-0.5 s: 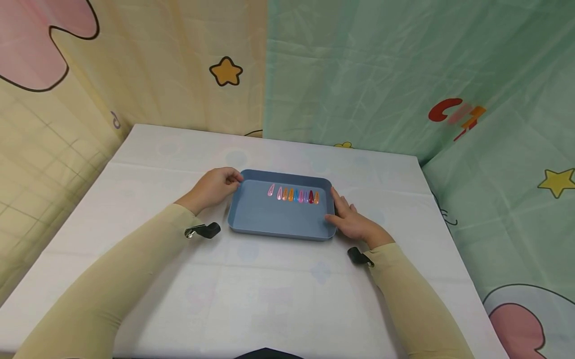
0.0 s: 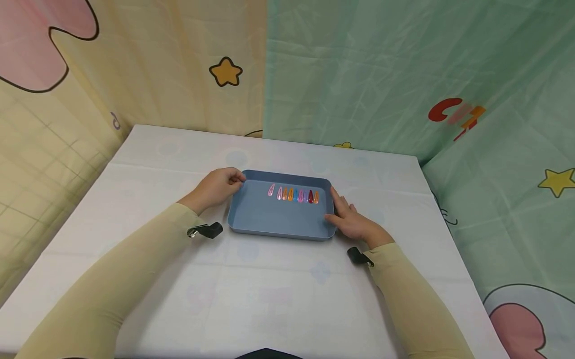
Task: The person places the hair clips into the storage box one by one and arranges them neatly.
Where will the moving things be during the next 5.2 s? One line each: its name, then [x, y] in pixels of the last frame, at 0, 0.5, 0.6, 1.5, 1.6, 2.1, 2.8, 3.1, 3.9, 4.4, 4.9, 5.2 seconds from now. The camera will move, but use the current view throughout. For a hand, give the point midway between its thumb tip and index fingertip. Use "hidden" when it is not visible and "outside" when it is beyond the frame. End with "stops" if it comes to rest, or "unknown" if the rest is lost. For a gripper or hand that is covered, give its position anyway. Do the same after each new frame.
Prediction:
left hand: [240, 183] [243, 183] [244, 183] [248, 182] [248, 183] [256, 183] [262, 182] [265, 186] [265, 189] [265, 189] [264, 187] [264, 181]

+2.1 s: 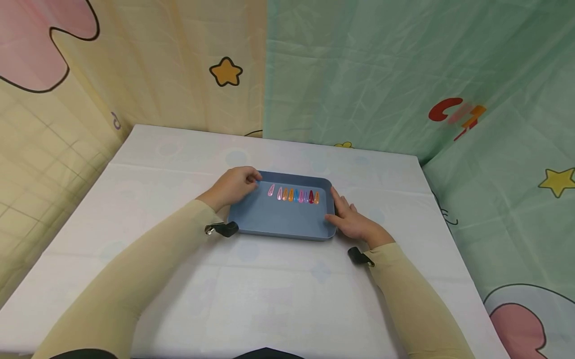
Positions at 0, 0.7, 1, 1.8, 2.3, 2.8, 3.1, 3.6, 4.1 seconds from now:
left hand: [256, 183] [263, 182] [265, 186] [266, 189] [265, 189] [264, 187] [264, 181] [242, 172] [212, 174]

